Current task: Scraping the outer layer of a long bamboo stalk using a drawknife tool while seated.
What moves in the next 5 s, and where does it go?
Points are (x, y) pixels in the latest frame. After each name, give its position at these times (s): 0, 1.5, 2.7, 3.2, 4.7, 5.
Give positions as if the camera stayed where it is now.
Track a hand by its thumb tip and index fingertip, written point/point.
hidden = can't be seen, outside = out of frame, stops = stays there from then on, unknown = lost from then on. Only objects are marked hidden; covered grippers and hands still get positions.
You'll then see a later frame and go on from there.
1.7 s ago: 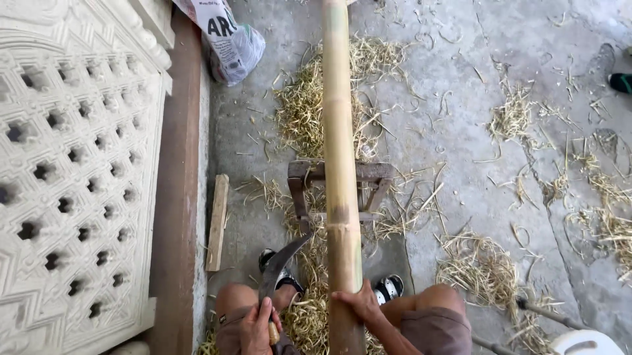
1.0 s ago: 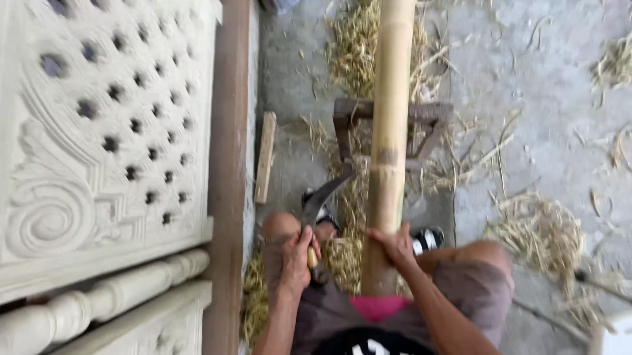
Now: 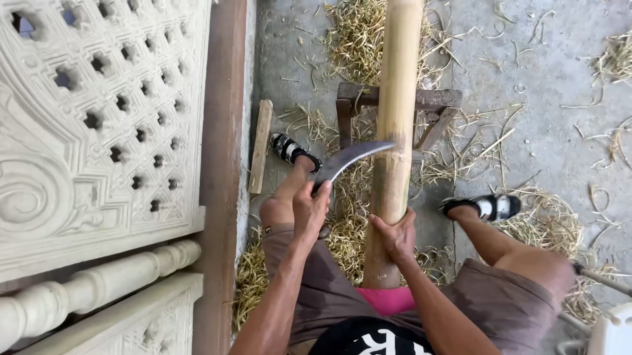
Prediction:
curved knife with wooden handle: (333, 166) (389, 153) (393, 141) (391, 187) (393, 167) (390, 182)
long bamboo stalk: (398, 99) (391, 120) stops
left hand: (328, 184)/(329, 188) (383, 158)/(371, 163) (382, 147)/(369, 151) (380, 193)/(365, 198) (387, 172)/(370, 178) (385, 187)/(369, 191)
right hand: (372, 216)/(407, 209) (412, 160)/(425, 166) (410, 146)/(420, 150) (405, 194)/(421, 199) (406, 174)/(422, 178) (405, 188)/(421, 192)

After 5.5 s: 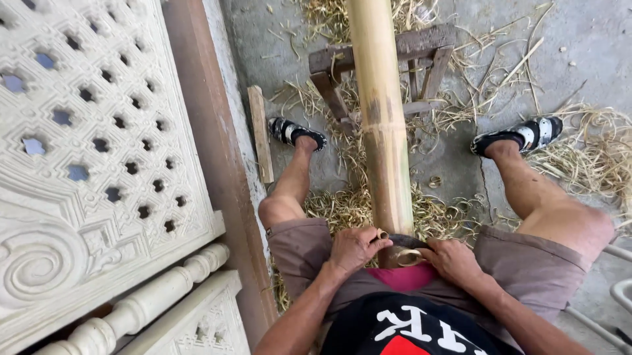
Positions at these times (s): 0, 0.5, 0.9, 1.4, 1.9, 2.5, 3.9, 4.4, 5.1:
curved knife with wooden handle: (399, 241) (387, 71) (391, 93) (397, 156) (396, 194) (387, 62) (387, 187) (380, 58) (394, 155)
left hand: (391, 243)/(370, 243) (378, 81)/(360, 96) (380, 103)/(363, 114) (387, 166)/(368, 176) (387, 200)/(368, 209) (377, 73)/(359, 85) (378, 194)/(359, 204) (374, 66)/(352, 77) (384, 163)/(365, 172)
right hand: (418, 247)/(434, 250) (409, 74)/(421, 78) (411, 96)/(427, 99) (416, 159)/(430, 162) (416, 203)/(430, 208) (405, 67)/(421, 69) (409, 194)/(417, 199) (398, 65)/(413, 64) (412, 157)/(423, 160)

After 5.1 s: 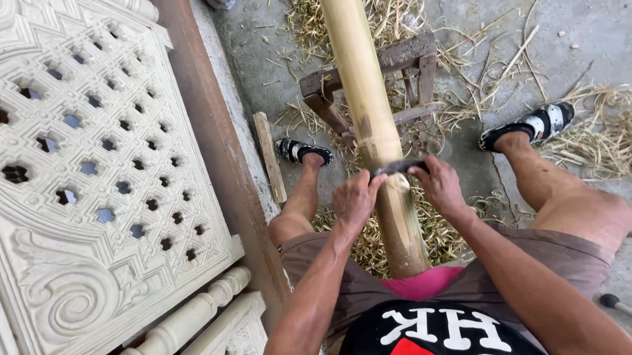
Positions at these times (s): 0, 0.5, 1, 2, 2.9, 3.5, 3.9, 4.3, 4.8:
curved knife with wooden handle: (394, 168) (399, 198) (384, 125) (387, 172) (376, 139) (399, 237) (378, 131) (389, 182) (370, 209)
left hand: (385, 177)/(368, 188) (390, 204)/(373, 215) (376, 136)/(361, 148) (376, 183)/(365, 195) (366, 150)/(355, 159) (381, 245)/(364, 247) (367, 144)/(359, 157) (379, 190)/(365, 199) (366, 228)/(357, 238)
right hand: (412, 167)/(424, 169) (419, 201)/(433, 203) (402, 128)/(415, 129) (411, 174)/(425, 174) (403, 140)/(422, 139) (435, 245)/(447, 250) (402, 130)/(420, 132) (411, 184)/(432, 187) (452, 215)/(450, 204)

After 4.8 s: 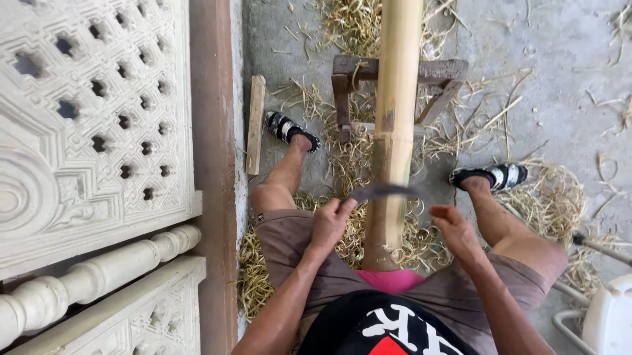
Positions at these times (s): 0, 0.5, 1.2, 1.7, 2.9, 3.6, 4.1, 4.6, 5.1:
curved knife with wooden handle: (367, 192) (318, 171) (308, 168) (285, 174) (298, 174) (314, 179) (398, 159) (396, 113) (406, 74)
long bamboo stalk: (398, 79) (400, 75) (406, 73) (413, 71) (408, 66) stops
left hand: (360, 208)/(344, 218) (316, 188)/(322, 203) (315, 184)/(319, 194) (290, 197)/(298, 205) (300, 190)/(307, 193) (310, 201)/(318, 203) (383, 165)/(371, 170) (386, 119)/(373, 126) (397, 79)/(376, 92)
right hand: (435, 218)/(433, 210) (371, 183)/(412, 179) (375, 192)/(413, 182) (403, 235)/(416, 236) (488, 238)/(482, 230) (500, 226)/(494, 218) (432, 153)/(429, 151) (420, 118)/(423, 126) (421, 82)/(425, 79)

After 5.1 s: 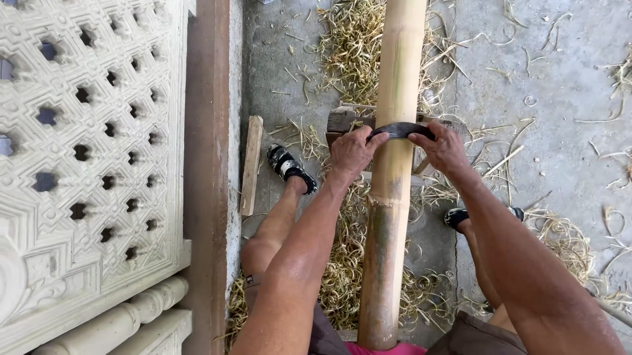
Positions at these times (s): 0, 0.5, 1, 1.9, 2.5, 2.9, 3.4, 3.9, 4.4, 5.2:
curved knife with wooden handle: (396, 130) (394, 176) (390, 283) (399, 178) (395, 295) (389, 183) (381, 171) (372, 288) (388, 146) (395, 224)
left hand: (387, 137)/(366, 147) (384, 182)/(365, 190) (387, 289)/(362, 288) (388, 185)/(371, 193) (390, 303)/(365, 300) (373, 188)/(359, 195) (369, 179)/(358, 180) (361, 288)/(340, 288) (378, 151)/(360, 160) (383, 230)/(365, 237)
right hand: (412, 139)/(417, 134) (407, 181)/(425, 187) (418, 290)/(415, 286) (415, 183)/(428, 185) (415, 306)/(431, 309) (405, 187)/(416, 193) (399, 178)/(415, 183) (393, 297)/(408, 306) (408, 149)/(418, 156) (408, 231)/(424, 234)

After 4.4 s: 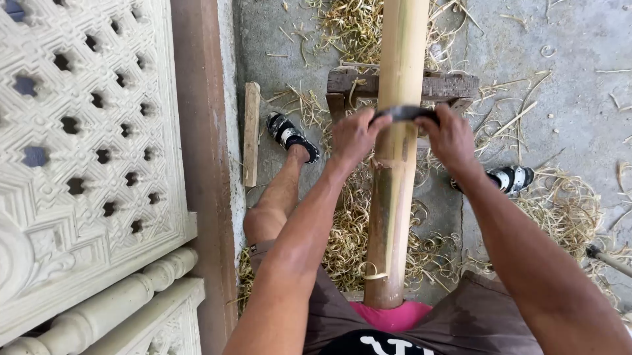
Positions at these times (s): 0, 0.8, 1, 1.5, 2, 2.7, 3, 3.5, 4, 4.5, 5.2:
curved knife with wooden handle: (400, 113) (406, 195) (402, 243) (399, 178) (409, 105) (403, 203) (388, 272) (405, 97) (402, 140) (398, 165) (394, 189)
left hand: (389, 119)/(370, 130) (393, 201)/(375, 209) (390, 249)/(369, 255) (388, 183)/(369, 194) (401, 112)/(377, 119) (394, 211)/(372, 216) (386, 270)/(360, 273) (396, 105)/(375, 115) (394, 148)/(374, 156) (390, 174)/(369, 182) (384, 195)/(364, 204)
right hand: (421, 116)/(431, 123) (419, 202)/(436, 205) (419, 251)/(431, 256) (415, 185)/(425, 190) (422, 115)/(434, 118) (417, 210)/(429, 214) (405, 277)/(416, 280) (422, 103)/(429, 110) (414, 148)/(427, 153) (412, 173)/(421, 179) (411, 196)/(418, 199)

